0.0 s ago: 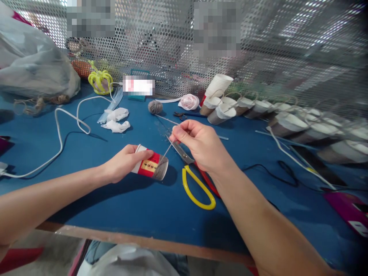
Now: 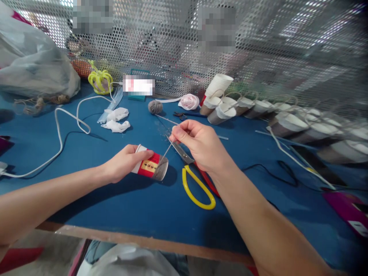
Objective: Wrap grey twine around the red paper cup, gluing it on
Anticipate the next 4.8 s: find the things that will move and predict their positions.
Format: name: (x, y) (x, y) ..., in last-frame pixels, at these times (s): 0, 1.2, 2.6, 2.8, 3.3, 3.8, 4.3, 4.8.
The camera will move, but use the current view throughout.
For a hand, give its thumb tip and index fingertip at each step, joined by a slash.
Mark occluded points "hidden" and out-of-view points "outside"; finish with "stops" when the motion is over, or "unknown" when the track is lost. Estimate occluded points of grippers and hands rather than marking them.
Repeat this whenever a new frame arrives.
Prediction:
red paper cup: (151, 164) (155, 164) (154, 154) (152, 156) (148, 161) (149, 163) (150, 165) (151, 166)
ball of grey twine: (155, 107) (155, 107) (155, 107) (155, 107) (155, 107) (155, 107) (155, 107) (161, 88)
left hand: (156, 152)/(151, 162) (152, 166)/(142, 178) (151, 168)/(157, 171) (155, 155)/(156, 162) (156, 151)/(153, 159) (156, 155)/(147, 164) (157, 158)/(148, 167) (159, 160)/(151, 172)
right hand: (170, 127)/(175, 135) (156, 141)/(163, 149) (166, 148)/(158, 149) (158, 166)/(159, 146) (154, 177)/(155, 154) (150, 180)/(154, 156) (155, 120)/(150, 130) (151, 105)/(151, 106)

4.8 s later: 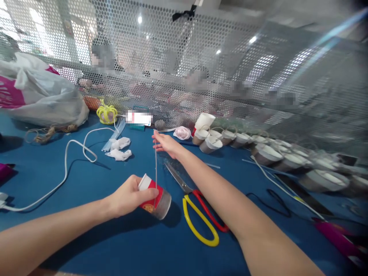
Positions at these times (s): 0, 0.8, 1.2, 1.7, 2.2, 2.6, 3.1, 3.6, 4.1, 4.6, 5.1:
red paper cup: (155, 198) (150, 189) stops
blue hot glue gun: (196, 164) (196, 160) (200, 175) (189, 195) (187, 207) (188, 208) (188, 208) (188, 209) (188, 212) (191, 202) (193, 201)
ball of grey twine: (160, 124) (162, 135) stops
left hand: (162, 192)/(154, 204) (154, 184)/(149, 193) (153, 181)/(146, 191) (150, 178)/(149, 186) (150, 178)/(148, 186) (150, 178)/(147, 186) (150, 179)/(149, 186) (150, 178)/(146, 186) (151, 178)/(148, 186) (152, 182)/(151, 190) (153, 183)/(154, 193)
right hand: (151, 138)/(150, 137) (197, 164)/(198, 159) (190, 187)/(187, 187) (183, 206)/(182, 206) (181, 212)/(184, 214) (184, 211)/(182, 208) (184, 210)/(183, 209) (183, 212)/(183, 211) (187, 214)/(183, 215) (186, 206)/(186, 213) (187, 210)/(189, 214)

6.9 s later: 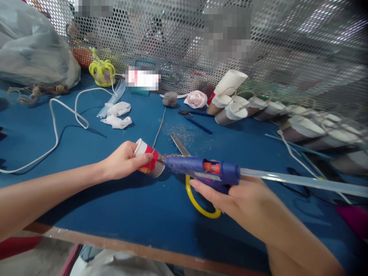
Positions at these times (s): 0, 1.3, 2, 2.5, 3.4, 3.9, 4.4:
blue hot glue gun: hidden (202, 177) (204, 161) (207, 160) (201, 180) (207, 172) (212, 130)
left hand: (153, 158)/(149, 168) (155, 156)/(159, 164) (155, 161)/(148, 174) (154, 165)/(146, 176) (156, 151)/(156, 161) (153, 147)/(150, 157) (155, 151)/(150, 165)

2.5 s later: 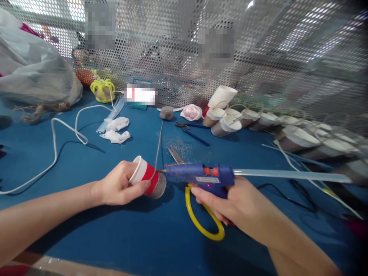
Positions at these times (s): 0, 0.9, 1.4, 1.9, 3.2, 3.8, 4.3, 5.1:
red paper cup: (148, 178) (147, 174) (146, 171) (147, 173) (147, 177) (155, 186) (153, 184) (141, 164)
blue hot glue gun: (204, 176) (200, 198) (205, 190) (208, 143) hidden (207, 155) stops
left hand: (151, 183)/(143, 195) (153, 168)/(154, 179) (150, 164)/(148, 174) (152, 169)/(148, 183) (154, 166)/(151, 174) (160, 184)/(156, 194) (155, 185)/(150, 198) (141, 149)/(145, 157)
right hand: (192, 188)/(204, 206) (191, 204)/(192, 210) (189, 201)/(192, 204) (203, 146)/(200, 146) (170, 140)/(174, 151) (162, 146)/(167, 157) (157, 153)/(163, 164) (149, 163)/(157, 161)

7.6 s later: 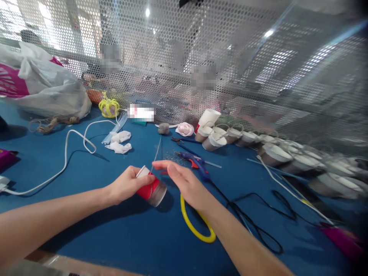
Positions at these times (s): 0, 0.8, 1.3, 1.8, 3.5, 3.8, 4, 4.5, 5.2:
red paper cup: (151, 188) (147, 179) stops
blue hot glue gun: (197, 163) (201, 151) (189, 183) (185, 191) (188, 187) (186, 190) (185, 191) (188, 176) (190, 178)
left hand: (157, 177)/(147, 188) (150, 169)/(144, 185) (149, 167)/(145, 182) (149, 168)/(145, 181) (149, 169)/(145, 182) (149, 167)/(145, 181) (149, 168)/(146, 181) (148, 171)/(145, 185) (148, 172)/(142, 187)
right hand: (168, 161)/(157, 165) (193, 159)/(194, 160) (180, 193)/(198, 213) (179, 195)/(177, 197) (180, 197)/(180, 197) unknown

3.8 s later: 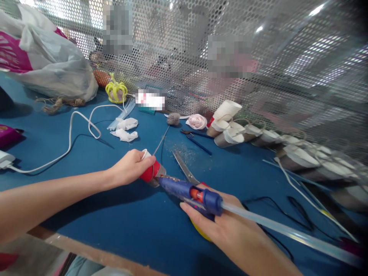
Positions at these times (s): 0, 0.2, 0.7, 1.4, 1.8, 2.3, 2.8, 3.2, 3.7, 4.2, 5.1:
blue hot glue gun: (198, 188) (197, 190) (202, 173) (203, 175) (201, 181) (191, 195) (196, 189) (200, 176) (198, 172) (213, 151) hidden

